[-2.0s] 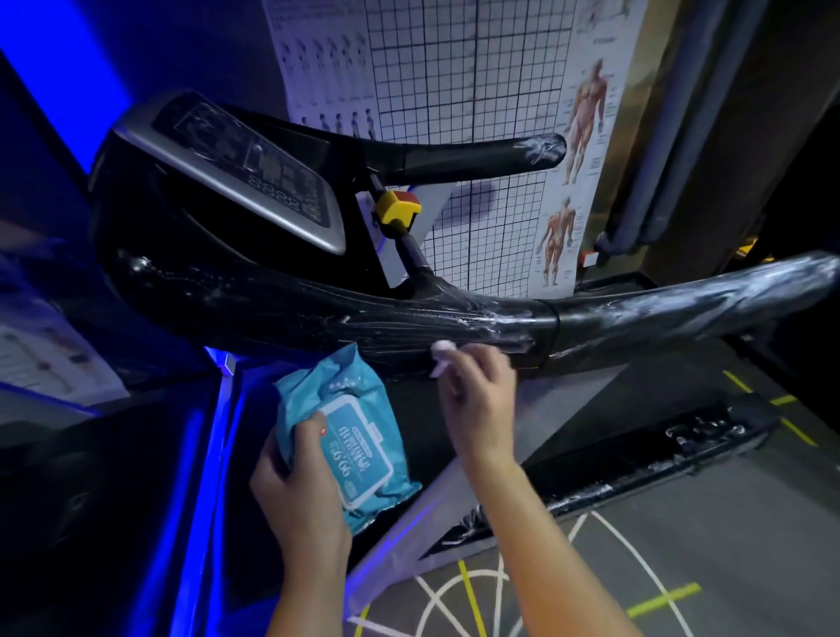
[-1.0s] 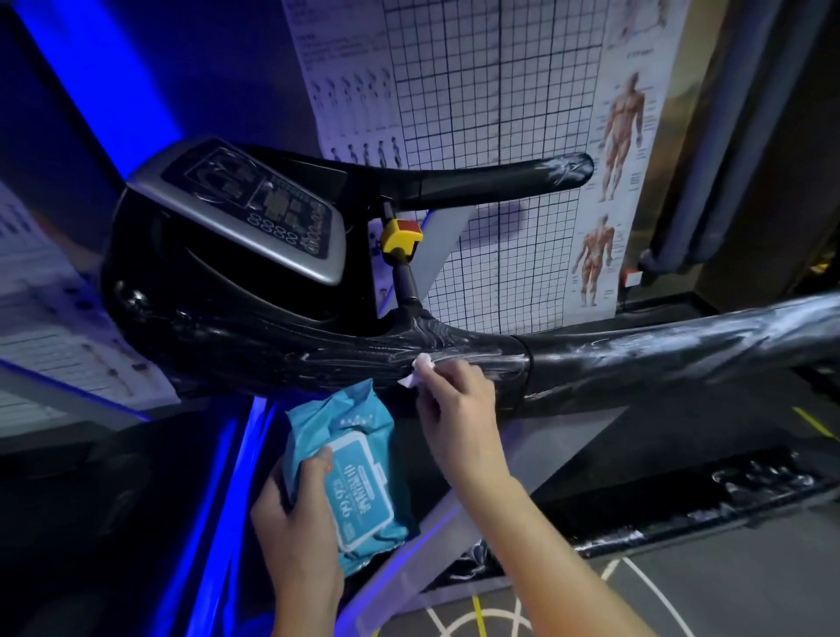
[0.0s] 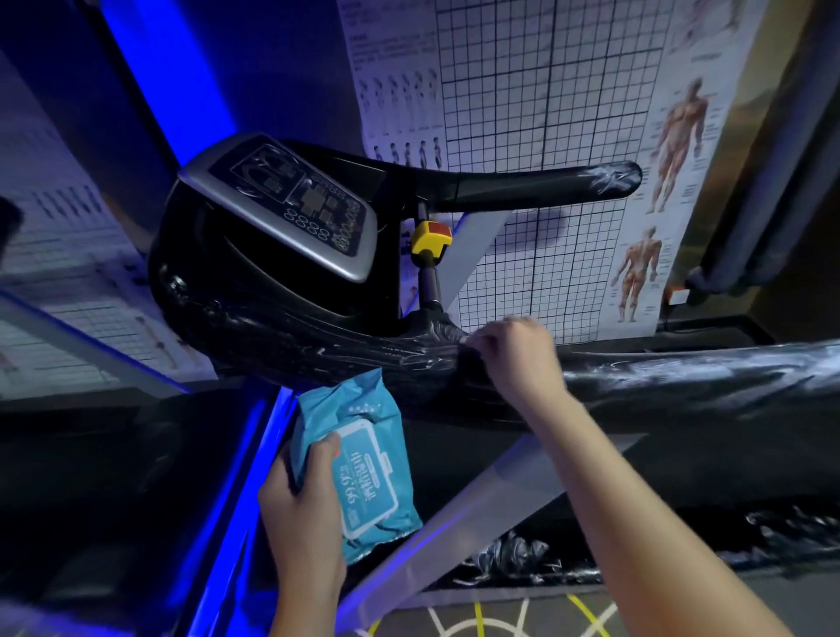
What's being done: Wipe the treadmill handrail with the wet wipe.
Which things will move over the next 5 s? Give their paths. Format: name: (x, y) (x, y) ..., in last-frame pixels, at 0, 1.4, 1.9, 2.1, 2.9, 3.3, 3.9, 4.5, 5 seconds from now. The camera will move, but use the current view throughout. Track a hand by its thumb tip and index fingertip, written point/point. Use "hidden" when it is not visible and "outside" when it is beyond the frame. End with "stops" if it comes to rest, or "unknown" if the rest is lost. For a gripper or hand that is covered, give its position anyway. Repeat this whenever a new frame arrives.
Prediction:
teal wet wipe pack: (357, 466) (315, 471) (314, 492) (306, 493) (307, 487) (302, 489) (334, 453) (342, 403) (320, 430)
small crumpled white wipe: (469, 341) (451, 331) (478, 362) (501, 342) (413, 388) (442, 407) (423, 356) (502, 307) (447, 319)
left hand: (329, 440)/(329, 427) (290, 446)/(290, 434) (288, 462)/(285, 449) (283, 457)/(282, 447) (288, 458)/(289, 456) (281, 460)/(283, 455) (319, 422)/(318, 417) (325, 392)/(326, 384) (299, 418)/(291, 401)
right hand: (474, 341)/(471, 343) (461, 334)/(456, 335) (473, 364)/(477, 369) (496, 340)/(489, 342) (426, 399)/(410, 393) (448, 417)/(439, 412) (432, 367)/(425, 363) (497, 310)/(500, 309) (452, 318)/(449, 318)

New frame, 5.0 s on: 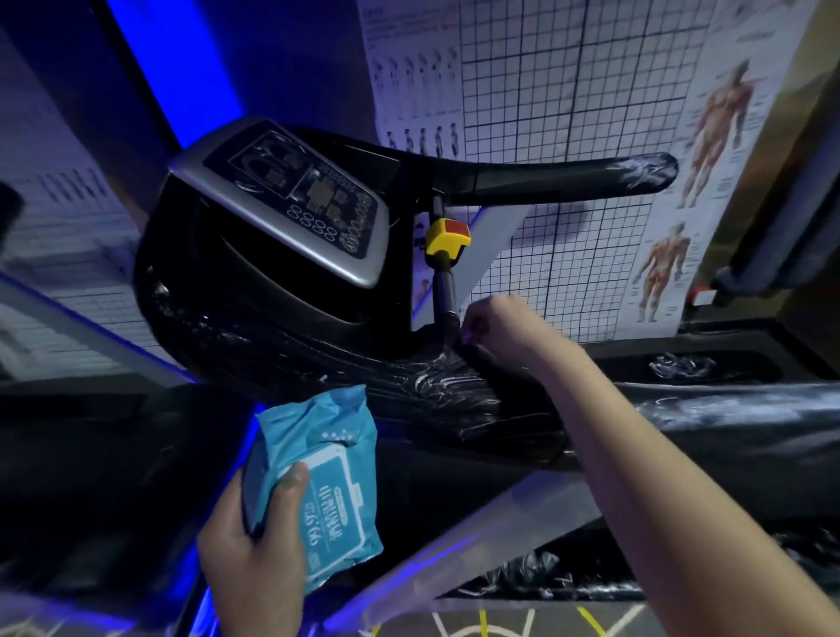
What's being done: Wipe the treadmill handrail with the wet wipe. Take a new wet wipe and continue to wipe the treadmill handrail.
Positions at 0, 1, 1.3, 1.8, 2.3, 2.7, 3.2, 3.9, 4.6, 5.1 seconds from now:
teal wet wipe pack: (319, 486) (263, 548) (259, 579) (226, 601) (200, 592) (214, 580) (236, 551) (232, 552) (255, 575) (250, 570)
small crumpled white wipe: (466, 338) (466, 372) (417, 497) outside stops
white wet wipe sheet: hidden hidden hidden hidden hidden hidden hidden hidden (259, 611) (287, 560)
left hand: (295, 474)/(287, 447) (228, 521)/(233, 499) (221, 537)/(225, 523) (200, 561)/(226, 566) (172, 577)/(185, 581) (197, 589)/(186, 593) (223, 547)/(228, 532) (216, 553)/(226, 541) (223, 578)/(231, 530) (224, 567)/(233, 550)
right hand: (472, 337)/(469, 338) (476, 390)/(455, 385) (402, 509)/(389, 512) (287, 588)/(284, 578) outside/(202, 590) (246, 581)/(242, 566) (269, 565)/(263, 570) (269, 573)/(263, 577) (265, 599)/(267, 612) (297, 505)/(287, 519)

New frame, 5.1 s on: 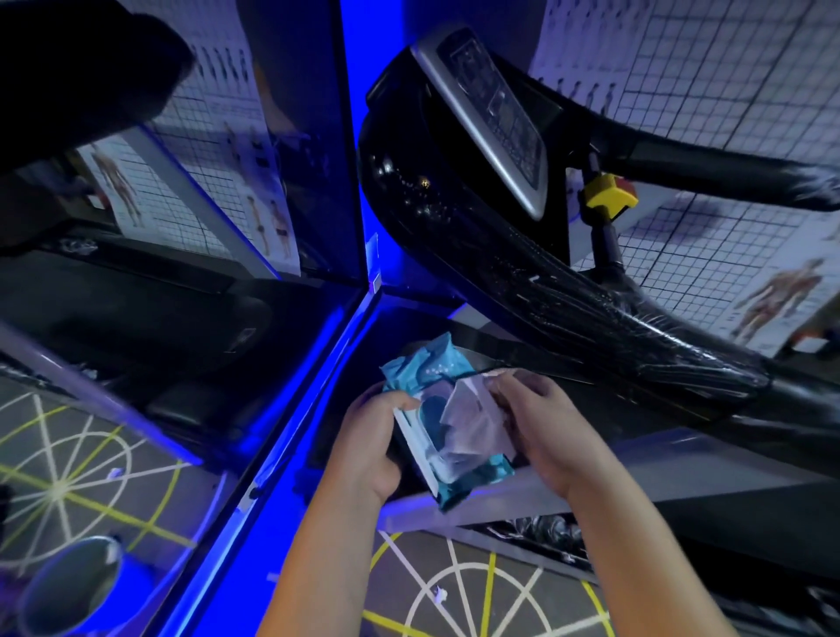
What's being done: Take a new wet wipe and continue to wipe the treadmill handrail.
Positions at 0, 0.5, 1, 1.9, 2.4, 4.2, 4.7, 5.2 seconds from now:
teal wet wipe pack: (442, 418) (429, 411) (376, 371) (325, 301) (328, 306) hidden hidden (426, 98)
white wet wipe sheet: (472, 420) (458, 400) (469, 320) (396, 169) (397, 150) hidden hidden (501, 224)
left hand: (420, 409)/(430, 397) (403, 404)/(411, 391) (353, 366)/(354, 352) (306, 301)/(299, 294) (302, 299)/(310, 287) unknown
right hand: (488, 379)/(477, 388) (468, 374)/(458, 378) (484, 292)/(485, 322) (367, 205)/(396, 202) (401, 189)/(395, 137) unknown

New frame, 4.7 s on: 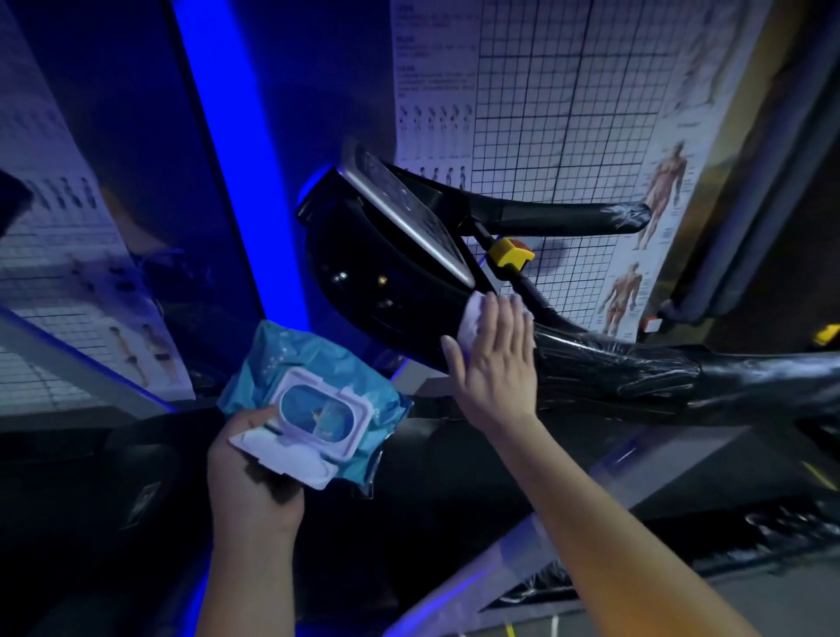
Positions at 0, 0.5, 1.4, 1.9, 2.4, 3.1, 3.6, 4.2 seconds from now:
teal wet wipe pack: hidden (398, 215) (473, 232) (489, 242) (502, 244) (528, 256) stops
white wet wipe sheet: hidden (480, 304) (525, 328) (639, 355) (571, 336) (613, 326) (612, 330) (611, 333)

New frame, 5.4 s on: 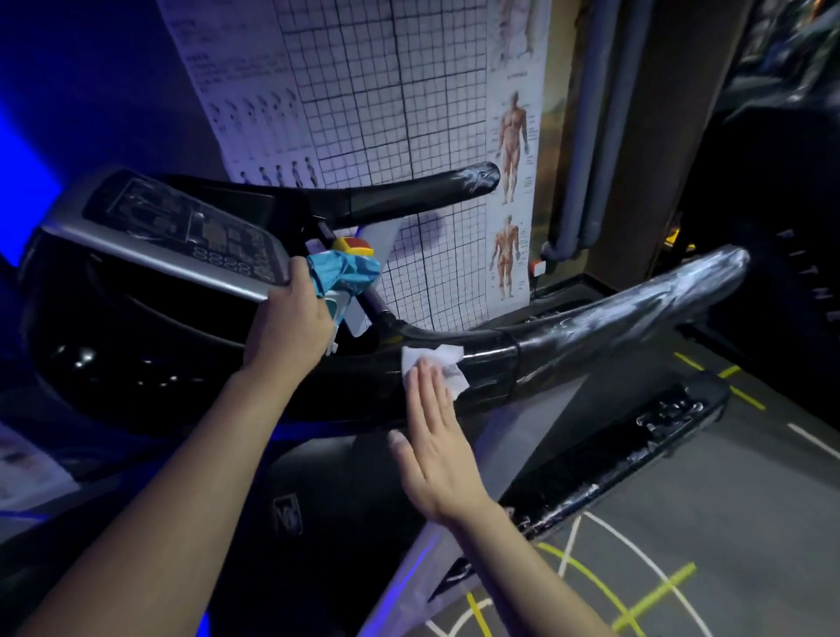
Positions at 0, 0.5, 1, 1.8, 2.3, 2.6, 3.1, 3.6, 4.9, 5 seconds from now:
teal wet wipe pack: (337, 286) (347, 298) stops
white wet wipe sheet: (434, 366) (445, 350) (506, 348) (406, 399) (392, 418) (416, 416) (496, 382) (446, 375) (420, 349) (452, 339)
right hand: (397, 430)/(416, 371) (417, 406)/(418, 349) (498, 387)/(501, 335) (399, 416)/(388, 409) (389, 419)/(412, 430) (414, 416)/(414, 426) (500, 380)/(485, 401) (450, 378)/(430, 400) (420, 334)/(401, 374) (457, 333)/(438, 353)

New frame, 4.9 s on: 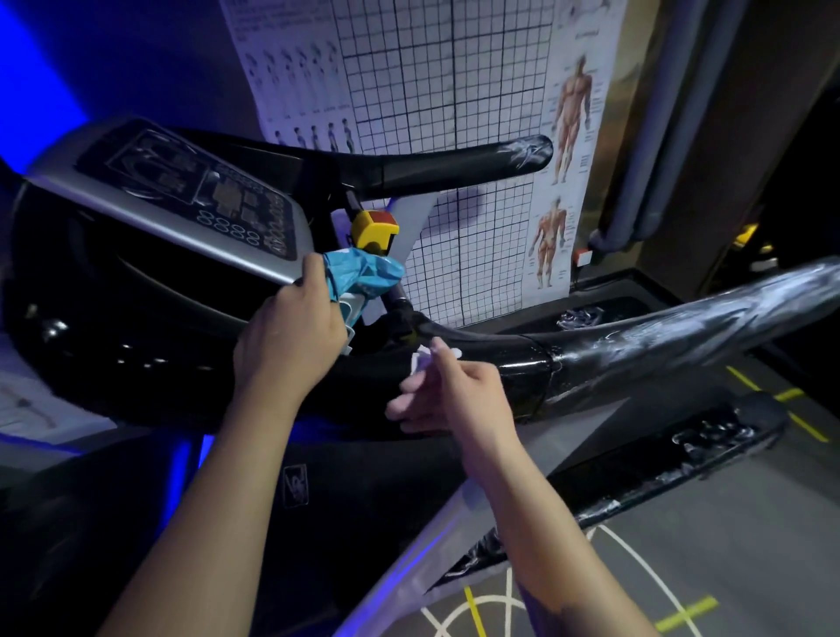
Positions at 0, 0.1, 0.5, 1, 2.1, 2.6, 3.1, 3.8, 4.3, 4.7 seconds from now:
teal wet wipe pack: (356, 286) (358, 286) (352, 279) (303, 263) (306, 383) (373, 449) (442, 518) (523, 560) (502, 513) (457, 548)
white wet wipe sheet: (430, 359) (471, 350) (456, 352) (515, 342) (482, 361) (546, 350) (601, 340) (579, 345) (570, 345) (456, 378)
left hand: (323, 296)/(319, 276) (324, 296)/(319, 275) (321, 292)/(316, 273) (261, 262)/(244, 233) (253, 403)/(266, 365) unknown
right hand: (433, 341)/(405, 386) (478, 342)/(452, 365) (467, 356)/(443, 368) (511, 361)/(520, 396) (494, 379)/(480, 347) unknown

